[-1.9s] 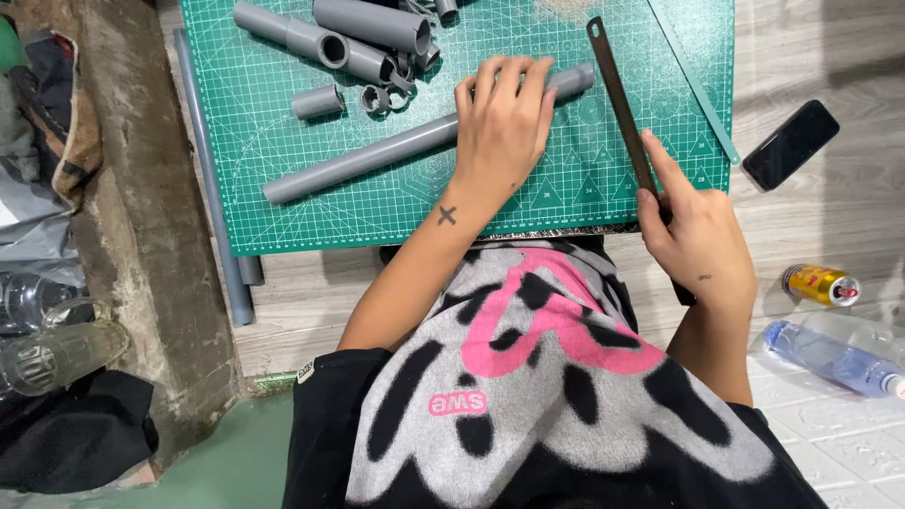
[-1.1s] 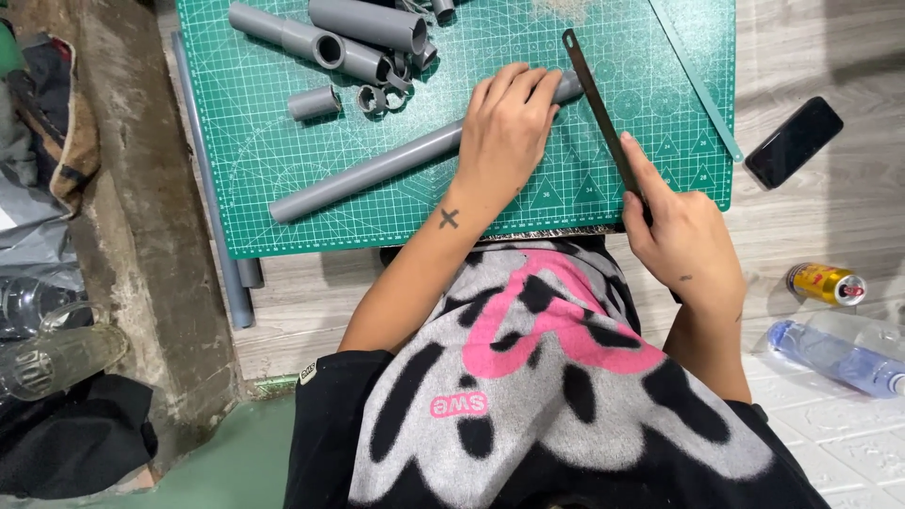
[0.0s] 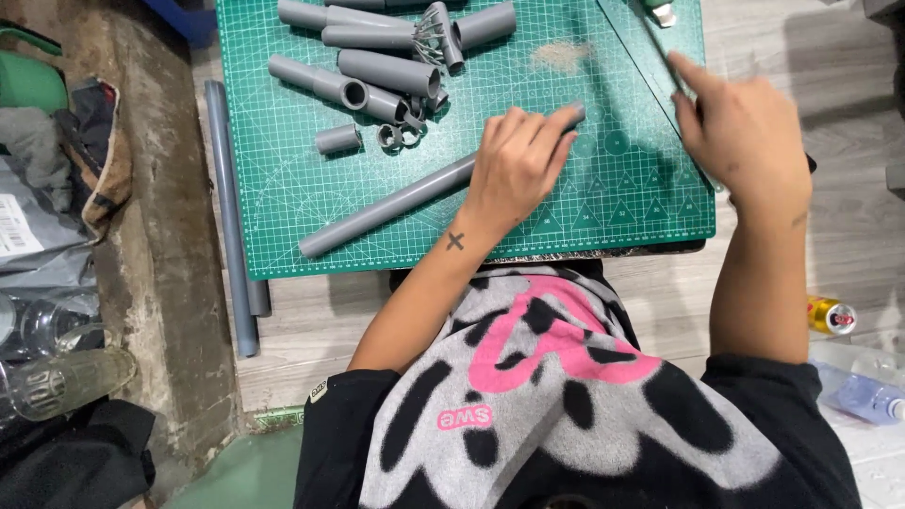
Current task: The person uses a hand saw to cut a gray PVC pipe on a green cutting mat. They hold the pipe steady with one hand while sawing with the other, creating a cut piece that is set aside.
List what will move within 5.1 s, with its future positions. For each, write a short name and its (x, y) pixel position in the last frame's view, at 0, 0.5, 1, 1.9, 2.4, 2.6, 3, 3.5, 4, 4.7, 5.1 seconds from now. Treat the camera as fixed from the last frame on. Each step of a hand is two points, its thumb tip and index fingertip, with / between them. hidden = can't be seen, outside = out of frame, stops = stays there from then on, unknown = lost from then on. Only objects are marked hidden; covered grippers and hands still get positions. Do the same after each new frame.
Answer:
long gray PVC pipe: (444, 180) (470, 155) (470, 155) (470, 155) (470, 155) (470, 155) (470, 155) (488, 143) (473, 143) stops
dark saw blade with black taped handle: (659, 96) (674, 41) stops
teal hacksaw blade: (672, 79) (672, 79) (672, 79) (672, 86) (665, 102) (664, 101) (677, 113) (665, 146) (636, 134) (615, 135) (622, 154)
left hand: (573, 129)/(577, 104) (579, 139)/(558, 156) (549, 122)/(595, 62) (603, 271)/(626, 237) (596, 237)/(609, 230) (599, 231)/(611, 222) (617, 207)/(621, 203) (571, 108)/(577, 61) (544, 111)/(568, 81) stops
right hand: (687, 96)/(680, 53) (677, 53)/(677, 9) (607, 121)/(646, 40) (726, 171)/(721, 137) (735, 183)/(733, 157) (734, 172)/(732, 155) (741, 184)/(743, 176) (691, 216)/(691, 205) (643, 199)/(642, 139) (625, 195)/(618, 141) (630, 217)/(619, 160)

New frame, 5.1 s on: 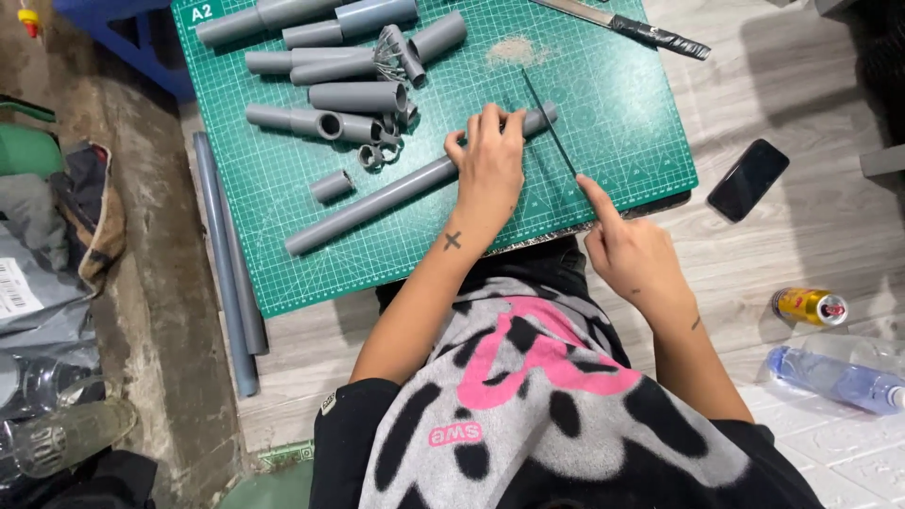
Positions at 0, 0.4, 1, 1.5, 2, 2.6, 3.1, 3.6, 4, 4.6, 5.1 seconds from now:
teal hacksaw blade: (575, 174) (573, 172) (578, 182) (570, 171) (575, 175) (573, 179) (560, 150) (555, 150) (558, 149) (577, 201) (568, 164)
right hand: (600, 231)/(581, 178) (592, 226)/(577, 173) (596, 237)/(588, 176) (584, 211)/(577, 150) (585, 210)/(580, 150) (583, 212)/(572, 149) (563, 170)/(560, 115) (557, 173)/(558, 115) (556, 167)/(557, 109) (581, 225)/(574, 154) (569, 184)/(561, 117)

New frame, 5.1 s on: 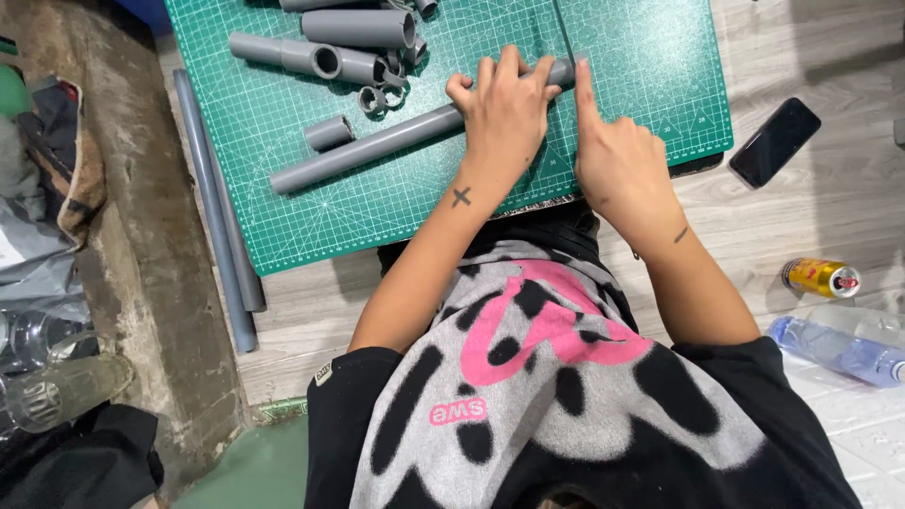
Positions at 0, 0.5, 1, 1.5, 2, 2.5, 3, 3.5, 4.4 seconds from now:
teal hacksaw blade: (593, 116) (592, 114) (616, 173) (597, 105) (615, 148) (602, 154) (610, 172) (589, 121) (598, 145)
right hand: (592, 140)/(588, 59) (597, 138)/(585, 60) (616, 190)/(609, 113) (604, 119)/(584, 50) (617, 156)/(607, 86) (598, 168)/(598, 95) (608, 188)/(607, 110) (588, 143)/(587, 67) (595, 156)/(598, 92)

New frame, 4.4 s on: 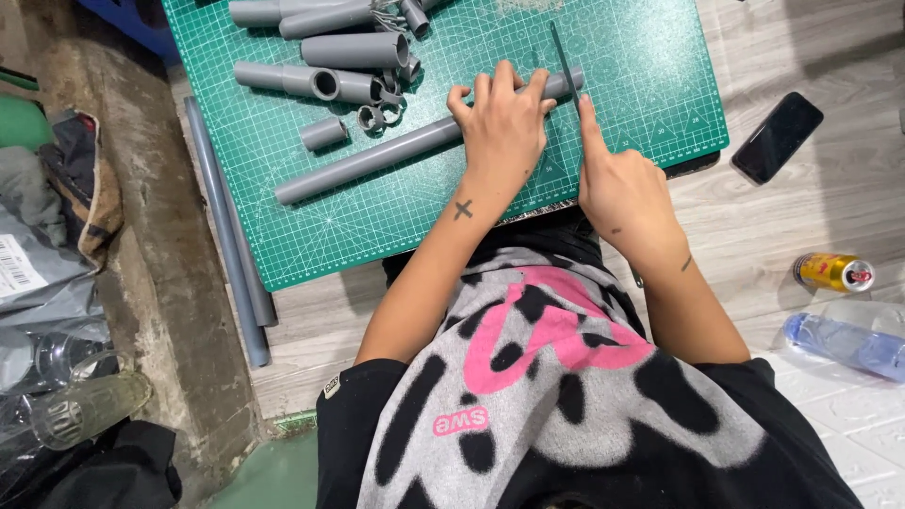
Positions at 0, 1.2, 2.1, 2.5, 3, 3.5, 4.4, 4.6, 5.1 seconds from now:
teal hacksaw blade: (594, 150) (578, 103) (598, 167) (592, 141) (602, 168) (603, 167) (596, 161) (595, 160) (602, 139)
right hand: (592, 161)/(591, 97) (576, 113)/(563, 53) (599, 189)/(596, 114) (590, 157)/(587, 88) (600, 182)/(594, 110) (602, 183)/(593, 112) (594, 172)/(586, 103) (600, 179)/(591, 103) (600, 156)/(598, 87)

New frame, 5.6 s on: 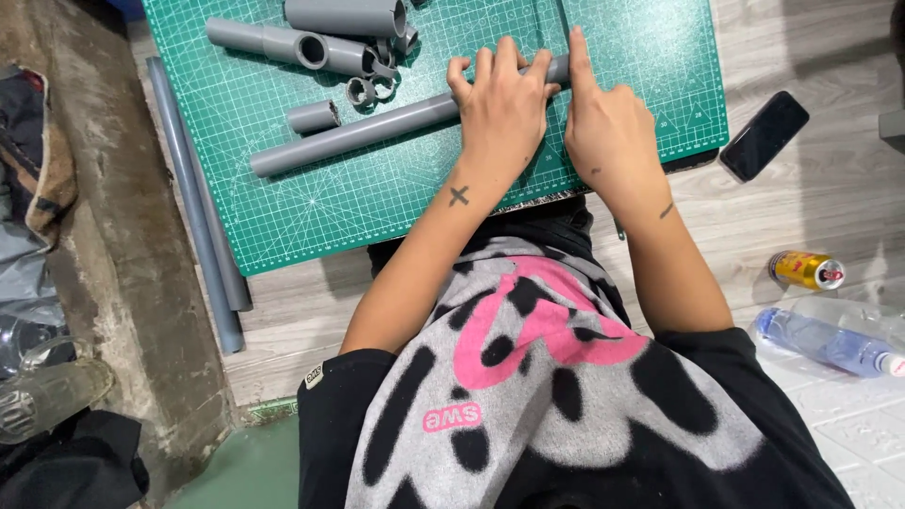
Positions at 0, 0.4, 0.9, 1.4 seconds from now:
teal hacksaw blade: (583, 86) (669, 180) (585, 87) (595, 134)
right hand: (578, 97)/(580, 26) (662, 192)/(671, 119) (579, 96)/(582, 24) (595, 149)/(598, 76)

